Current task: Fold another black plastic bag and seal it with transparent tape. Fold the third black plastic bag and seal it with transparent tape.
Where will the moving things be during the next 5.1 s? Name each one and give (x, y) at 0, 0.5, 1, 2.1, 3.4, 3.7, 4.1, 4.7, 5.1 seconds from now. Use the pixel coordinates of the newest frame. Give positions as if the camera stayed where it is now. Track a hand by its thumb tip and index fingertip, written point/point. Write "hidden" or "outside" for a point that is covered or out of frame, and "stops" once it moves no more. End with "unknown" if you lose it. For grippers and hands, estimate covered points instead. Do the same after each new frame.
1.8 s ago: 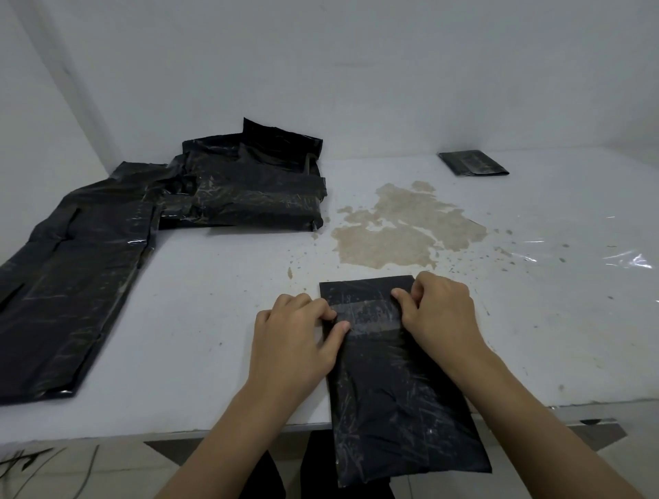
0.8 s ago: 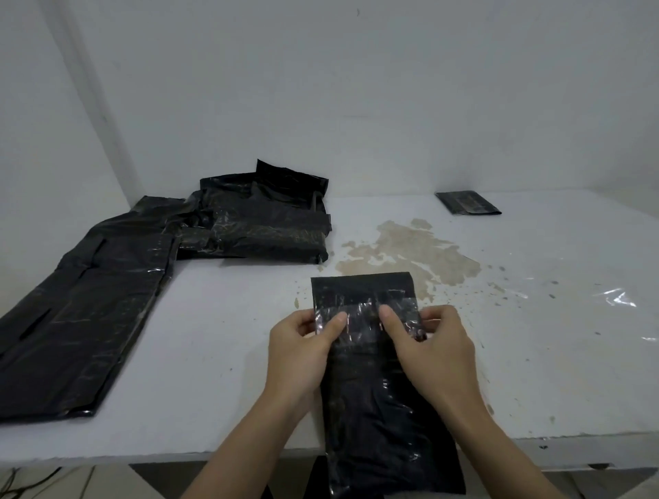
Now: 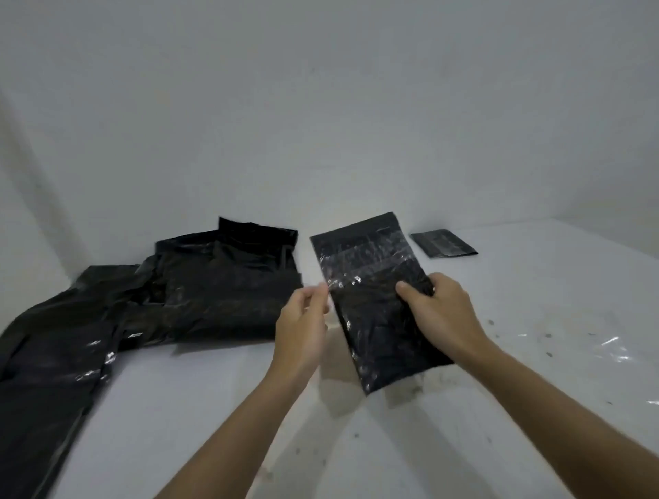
short black plastic bag: (378, 301) (447, 237) (438, 243) hidden (431, 257) stops
long black plastic bag: (51, 401) (51, 401) (51, 401) (51, 401) (64, 446) (176, 420) (263, 442) (279, 447) (280, 445)
left hand: (324, 281)/(333, 288) (413, 273)/(411, 255) (415, 280)/(413, 263) (36, 402)/(45, 368) outside (48, 382)/(50, 369) (182, 348)/(203, 339) (212, 353)/(233, 345) (210, 351)/(231, 342)
right hand: (398, 279)/(407, 293) (459, 232)/(469, 242) (422, 258)/(436, 245) (100, 400)/(114, 379) (32, 414)/(80, 385) (151, 327)/(140, 340) (268, 363)/(255, 375) (289, 332)/(286, 332) (289, 326)/(285, 330)

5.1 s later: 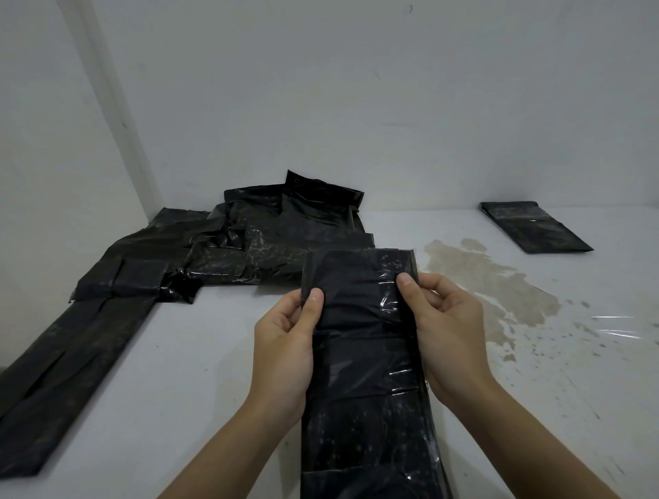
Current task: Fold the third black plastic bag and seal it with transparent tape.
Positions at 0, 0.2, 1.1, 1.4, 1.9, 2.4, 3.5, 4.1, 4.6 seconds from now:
long black plastic bag: (364, 391) (364, 392) (359, 389) (360, 393) (364, 408) (368, 441) (366, 465) stops
left hand: (321, 289)/(338, 284) (319, 288)/(337, 285) (305, 264)/(317, 272) (310, 272)/(321, 280) (310, 296)/(320, 303) (325, 338)/(321, 350) (316, 379)/(321, 376) (314, 387)/(323, 372) (311, 387)/(317, 390)
right hand: (399, 275)/(392, 279) (399, 277)/(392, 280) (393, 273)/(386, 277) (391, 282)/(392, 292) (389, 298)/(388, 309) (391, 347)/(399, 353) (407, 389)/(405, 393) (402, 403)/(390, 387) (418, 405)/(400, 390)

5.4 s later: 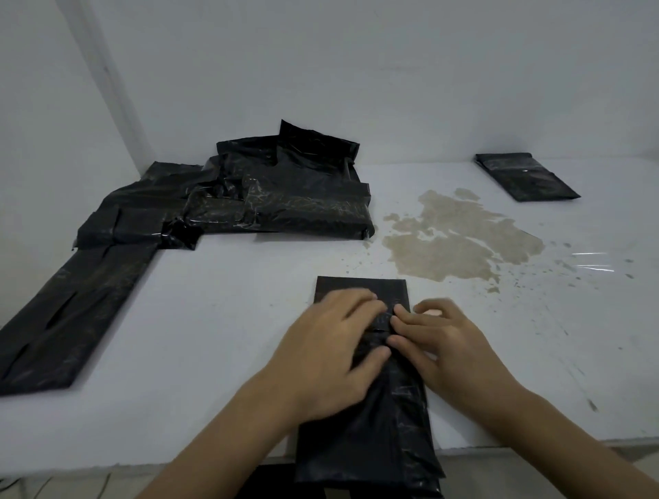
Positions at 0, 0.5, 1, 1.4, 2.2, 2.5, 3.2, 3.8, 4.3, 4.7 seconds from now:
long black plastic bag: (376, 386) (430, 410) (571, 440) (624, 453) (623, 453) (642, 428) (598, 431) stops
transparent tape strip: hidden hidden hidden hidden outside (618, 249) (517, 266) (550, 325) (501, 336) (498, 351)
left hand: (384, 342)/(385, 305) (430, 363)/(395, 338) (554, 385)/(497, 344) (598, 390)/(534, 346) (600, 395)/(541, 351) (599, 363)/(555, 311) (441, 252)/(485, 307) (485, 302)/(497, 324) (459, 321)/(471, 345) (459, 332)/(474, 361)
right hand: (388, 341)/(388, 331) (430, 329)/(415, 316) outside/(622, 307) outside outside (630, 206)/(639, 201) (557, 258)/(559, 257) (658, 307)/(604, 303) (536, 347)/(542, 313) (535, 351)/(541, 318)

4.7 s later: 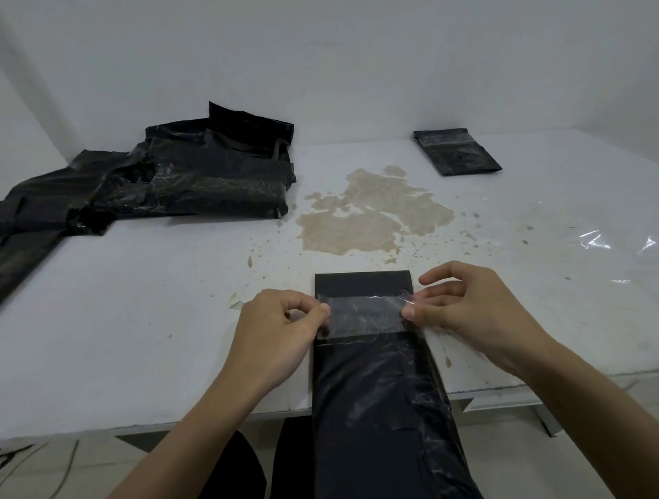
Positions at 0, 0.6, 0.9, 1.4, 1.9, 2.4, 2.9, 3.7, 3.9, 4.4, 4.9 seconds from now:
long black plastic bag: (379, 383) (379, 383) (372, 377) (373, 377) (354, 376) (365, 380) (348, 356) (311, 335) (303, 333) (302, 311) (354, 154)
transparent tape strip: (366, 316) (365, 318) (365, 320) (370, 318) (357, 320) (359, 316) (350, 299) (335, 281) (328, 279) (317, 269) (358, 147)
left hand: (328, 300)/(334, 326) (330, 309)/(331, 328) (332, 313)/(328, 325) (322, 319)/(324, 316) (322, 317)/(322, 316) (346, 287)/(302, 290) (327, 263)/(331, 257) (305, 246)/(310, 240) (328, 269)/(304, 233) (280, 252)/(290, 225) (306, 152)/(319, 150)
right hand: (401, 314)/(415, 284) (394, 315)/(412, 284) (395, 312)/(418, 280) (418, 299)/(437, 281) (379, 335)/(374, 328) (368, 310)/(395, 293) (340, 279)/(398, 258) (378, 252)/(351, 276) (336, 263)/(342, 273) (367, 242)/(340, 267) (412, 157)/(409, 186)

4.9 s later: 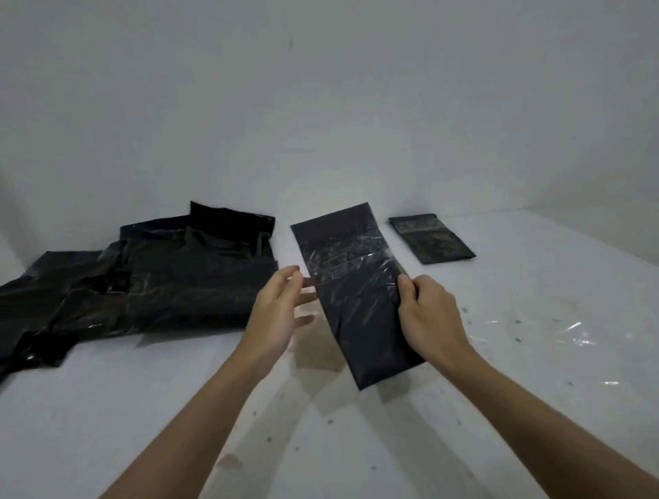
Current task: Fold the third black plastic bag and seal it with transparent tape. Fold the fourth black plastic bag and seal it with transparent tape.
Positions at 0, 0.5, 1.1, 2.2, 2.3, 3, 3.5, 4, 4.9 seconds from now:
long black plastic bag: (357, 295) (428, 233) (423, 230) hidden hidden (413, 245) stops
long seamed black plastic bag: outside outside outside outside outside outside (203, 461) (262, 447) (264, 446)
transparent tape strip: (348, 257) (423, 214) (420, 218) hidden hidden hidden (399, 233) stops
left hand: (299, 270)/(311, 264) (397, 276)/(400, 259) (401, 281)/(404, 264) outside outside outside (140, 343)/(185, 343) (225, 347)/(233, 332) (239, 350)/(234, 336)
right hand: (403, 269)/(403, 296) (458, 223)/(457, 237) (417, 248)/(429, 236) outside/(9, 430) outside/(3, 463) (23, 369)/(52, 365) (238, 348)/(229, 328) (299, 336)/(295, 335) (298, 328)/(291, 345)

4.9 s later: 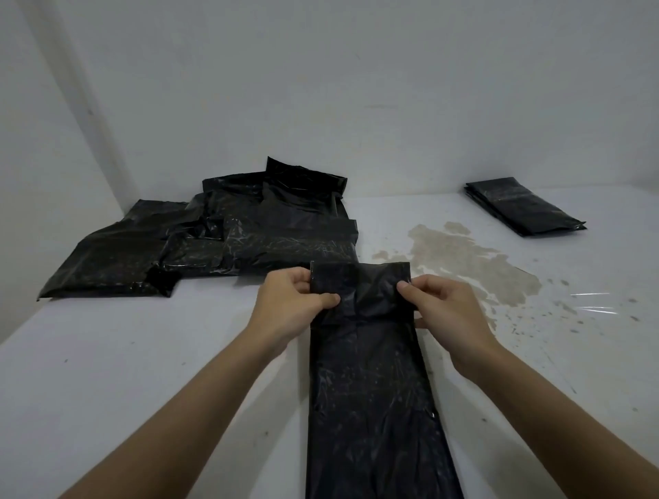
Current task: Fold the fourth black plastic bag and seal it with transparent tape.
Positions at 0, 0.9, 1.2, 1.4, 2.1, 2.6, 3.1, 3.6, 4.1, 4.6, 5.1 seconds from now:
long seamed black plastic bag: (373, 386) (371, 391) (370, 390) (370, 389) (371, 391) (373, 414) (365, 437) (370, 427) (363, 396) stops
left hand: (339, 296)/(335, 283) (329, 280)/(331, 283) (331, 279)/(333, 283) (330, 278)/(332, 283) (326, 266)/(337, 283) (323, 294)/(336, 304) (333, 368)/(342, 343) (319, 320)/(318, 313) (316, 274)/(319, 275) stops
right hand: (399, 281)/(393, 297) (393, 276)/(399, 283) (397, 270)/(400, 285) (387, 271)/(396, 281) (400, 281)/(393, 289) (405, 306)/(404, 315) (412, 355)/(394, 350) (392, 298)/(385, 297) (383, 273)/(378, 274) (377, 271)/(375, 276) (328, 276)/(360, 278)

